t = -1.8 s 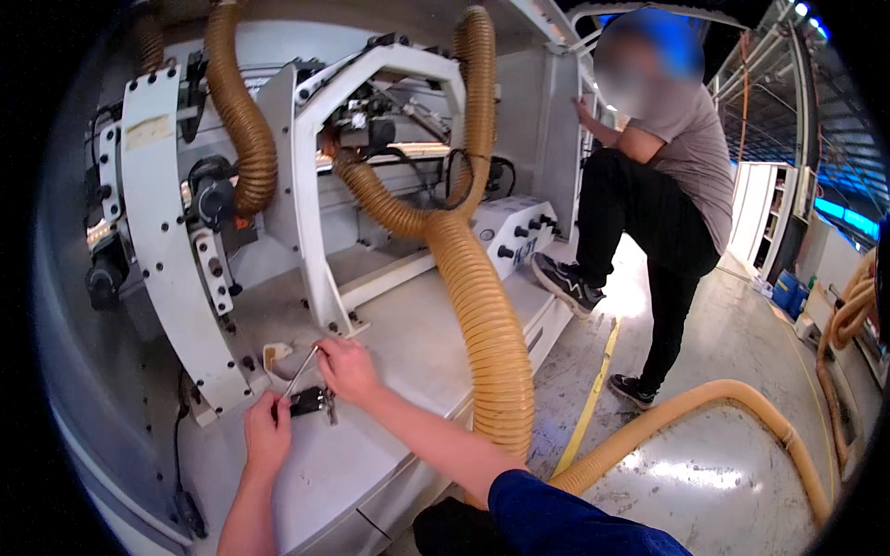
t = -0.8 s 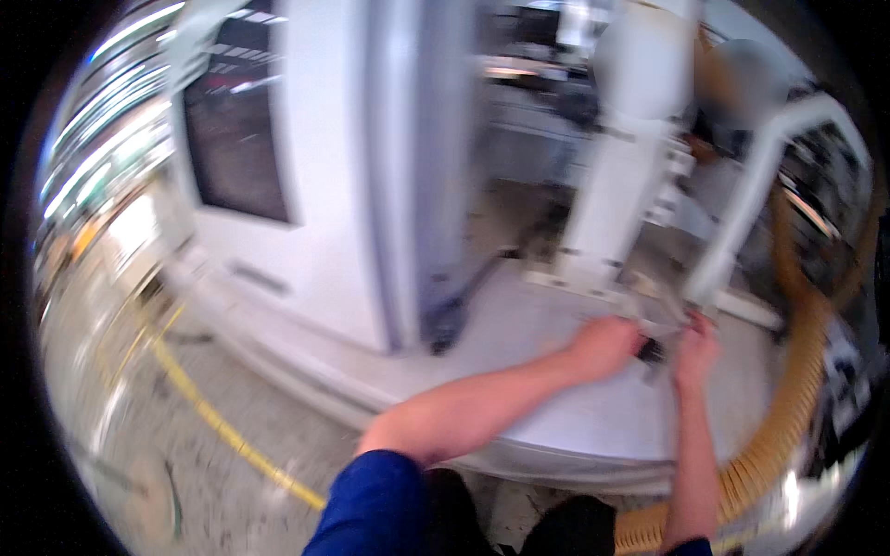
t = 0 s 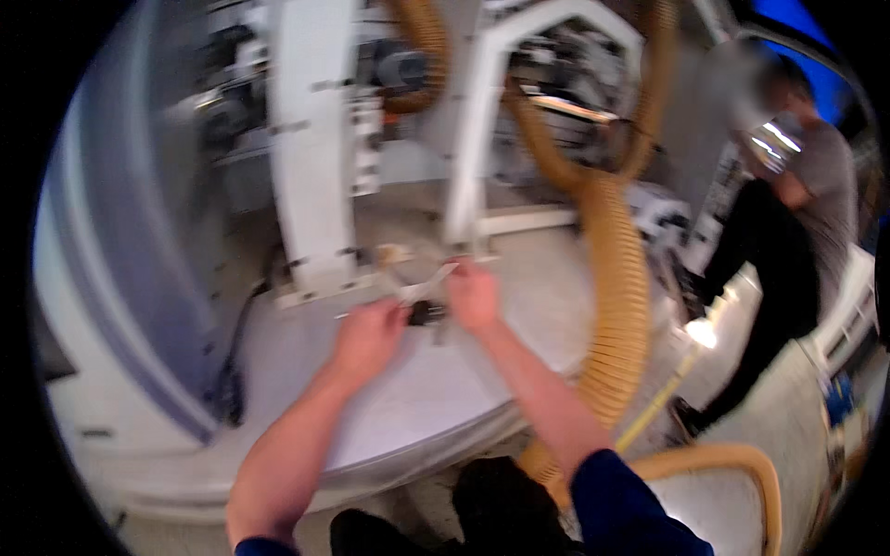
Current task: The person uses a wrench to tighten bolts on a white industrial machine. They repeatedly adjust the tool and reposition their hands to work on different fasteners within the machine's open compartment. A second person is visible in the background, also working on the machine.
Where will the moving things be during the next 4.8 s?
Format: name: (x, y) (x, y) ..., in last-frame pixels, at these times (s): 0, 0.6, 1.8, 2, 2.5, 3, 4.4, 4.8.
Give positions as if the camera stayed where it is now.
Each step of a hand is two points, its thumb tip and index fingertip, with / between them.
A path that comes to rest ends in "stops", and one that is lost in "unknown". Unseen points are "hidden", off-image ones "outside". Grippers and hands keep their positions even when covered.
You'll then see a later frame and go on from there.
left hand: (404, 314)/(400, 314) (401, 315)/(396, 316) (399, 313)/(395, 309) (391, 307)/(377, 294) (392, 313)/(383, 297) (393, 311)/(381, 300) (396, 313)/(390, 303) (396, 314)/(389, 307)

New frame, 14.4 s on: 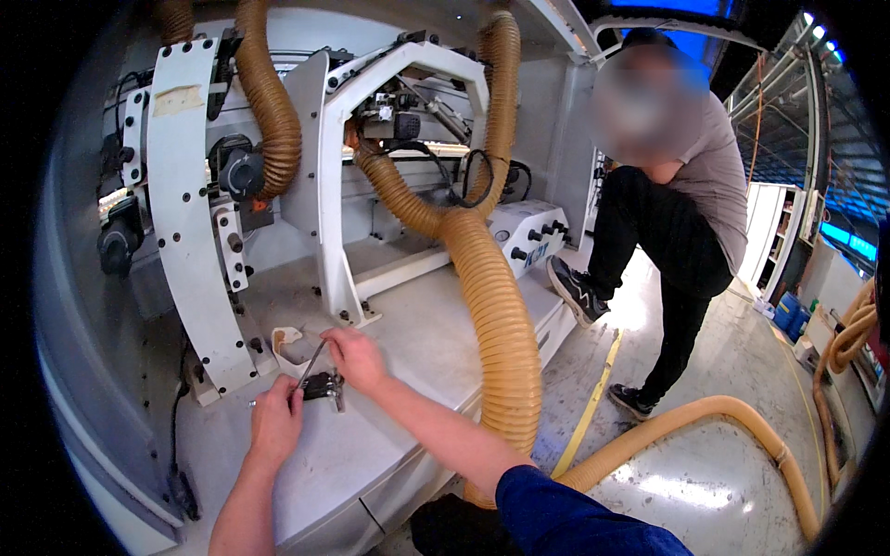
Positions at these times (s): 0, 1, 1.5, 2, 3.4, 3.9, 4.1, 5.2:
left hand: (296, 393)/(295, 388) (295, 399)/(288, 393) (295, 400)/(285, 395) (297, 401)/(287, 395) (293, 385)/(290, 364) (294, 390)/(286, 389) stops
right hand: (332, 343)/(327, 335) (332, 352)/(337, 335) (344, 351)/(338, 328) (339, 358)/(328, 327) (348, 337)/(372, 291) (338, 348)/(348, 335) (328, 350)/(329, 322) (337, 350)/(333, 334)

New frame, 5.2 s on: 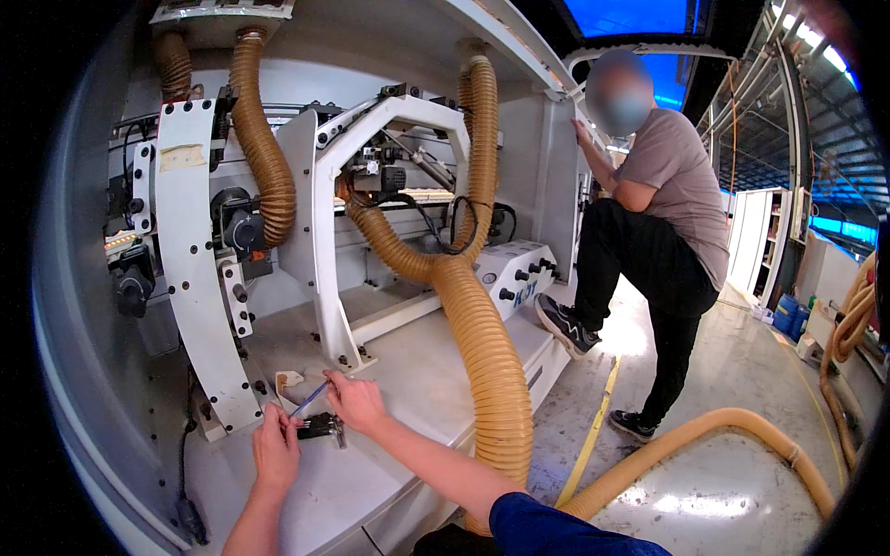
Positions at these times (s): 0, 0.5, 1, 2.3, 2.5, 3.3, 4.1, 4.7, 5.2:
long silver hex key: (309, 399) (308, 408) (307, 412) (301, 395) (304, 397) (326, 391) (311, 405) stops
left hand: (288, 422)/(282, 424) (294, 430)/(294, 416) (306, 423)/(300, 433) (289, 416)/(287, 418) (292, 415)/(287, 414) (309, 413)/(302, 413) (303, 420)/(299, 422) (292, 419)/(291, 420) (294, 420)/(293, 422)
right hand: (332, 388)/(328, 374) (333, 398)/(325, 385) (317, 410)/(308, 396) (338, 395)/(323, 367) (332, 399)/(320, 367) (347, 373)/(341, 369) (333, 387)/(331, 376) (325, 387)/(324, 380) (326, 392)/(326, 384)

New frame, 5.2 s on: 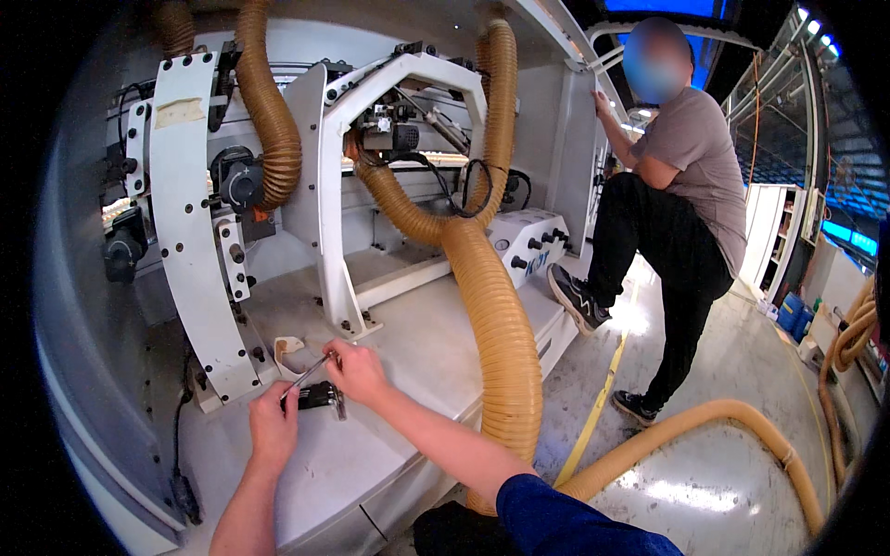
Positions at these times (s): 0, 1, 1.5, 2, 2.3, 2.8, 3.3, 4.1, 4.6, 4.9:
long silver hex key: (307, 373) (309, 371) (322, 363) (317, 364) (316, 365) (309, 367) (314, 314) (304, 343) (346, 298) (402, 303)
left hand: (293, 389)/(292, 391) (297, 392)/(296, 383) (308, 391)/(309, 384) (303, 385)/(302, 384) (304, 385)/(303, 381) (292, 382)/(290, 377) (282, 387)/(251, 353) (291, 391)/(263, 353) stops
right hand: (328, 359)/(328, 351) (334, 354)/(331, 344) (351, 350)/(341, 329) (339, 345)/(333, 333) (340, 348)/(335, 339) (328, 358)/(326, 347) (354, 323)/(356, 324) (330, 343)/(335, 338) (377, 318)/(376, 317) (416, 319)/(409, 322)

